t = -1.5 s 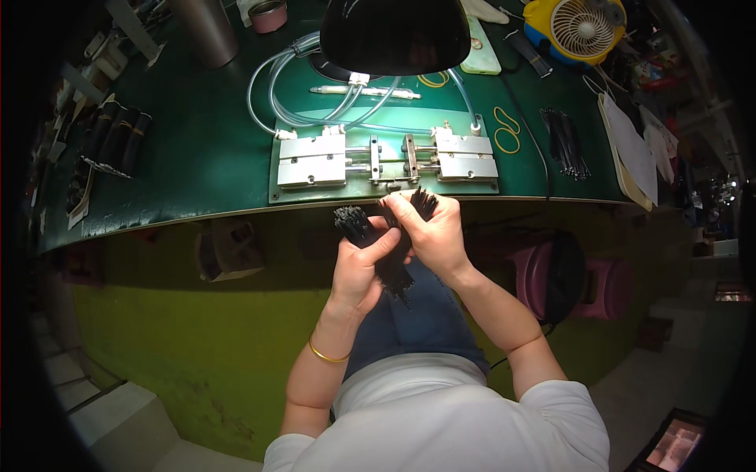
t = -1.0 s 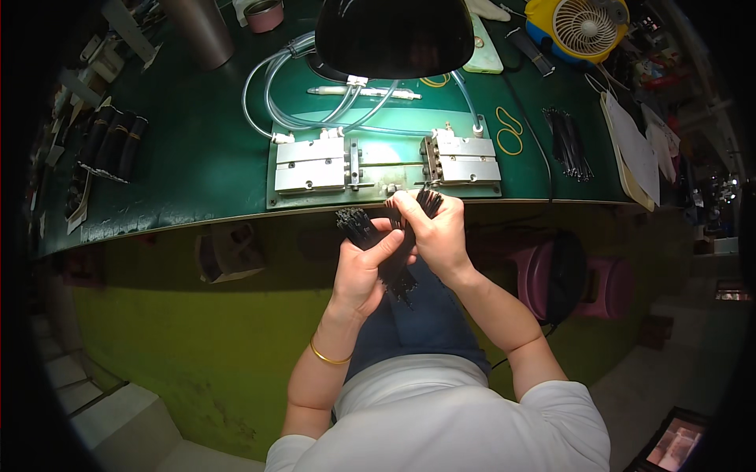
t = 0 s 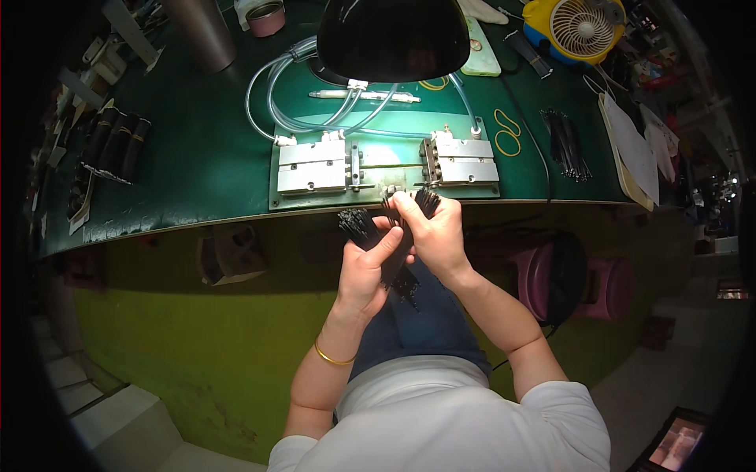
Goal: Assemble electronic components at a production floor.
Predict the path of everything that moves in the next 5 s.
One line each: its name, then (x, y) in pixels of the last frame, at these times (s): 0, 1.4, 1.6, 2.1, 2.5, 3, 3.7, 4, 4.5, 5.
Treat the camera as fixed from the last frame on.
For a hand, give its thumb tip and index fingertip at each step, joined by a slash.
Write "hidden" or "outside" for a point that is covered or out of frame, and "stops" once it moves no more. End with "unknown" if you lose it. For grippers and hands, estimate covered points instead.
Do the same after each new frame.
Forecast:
thick bundle of black wires: (374, 249) (377, 246) (378, 245) (378, 247) (379, 245) (377, 249) (378, 248) (387, 297) (427, 360) (406, 361)
smaller bundle of black wires: (419, 217) (421, 215) (422, 214) (420, 215) (422, 213) (421, 217) (421, 214) (448, 302) (487, 371) (556, 137)
left hand: (398, 230)/(399, 226) (403, 231)/(401, 228) (403, 229)/(401, 228) (401, 228)/(397, 229) (402, 228)/(402, 229) (401, 226)/(401, 229) (404, 223)/(406, 227) (404, 270)/(418, 274) (458, 344)/(464, 346) (426, 358)/(428, 353)
right hand: (399, 196)/(390, 211) (401, 196)/(393, 213) (401, 193)/(395, 213) (399, 197)/(391, 213) (401, 195)/(395, 213) (397, 199)/(389, 212) (399, 197)/(392, 215) (431, 274)/(420, 286) (470, 376)/(470, 375) (541, 111)/(556, 116)

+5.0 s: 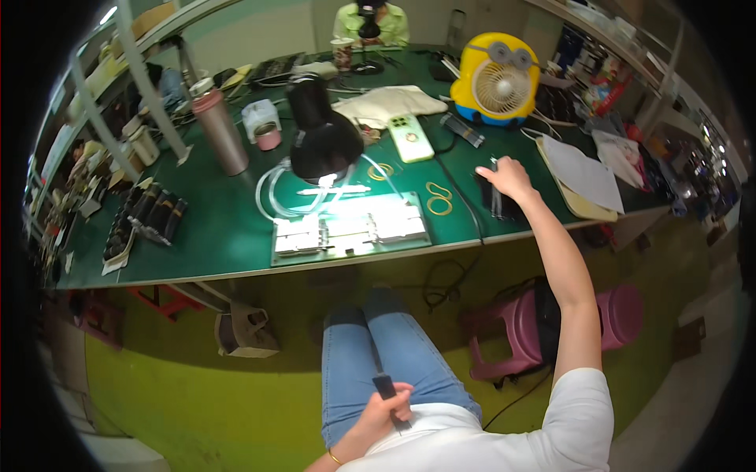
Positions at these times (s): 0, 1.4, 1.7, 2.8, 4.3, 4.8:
thick bundle of black wires: (387, 395) (399, 412) (379, 356) (351, 283) stops
left hand: (405, 392)/(408, 389) (403, 403)/(407, 399) (389, 361)/(391, 361) (364, 284)/(368, 279) stops
right hand: (476, 174)/(494, 174) (373, 390)/(373, 381) (379, 337)/(382, 332) (360, 255)/(355, 264) (364, 250)/(360, 263) (360, 254)/(363, 272)

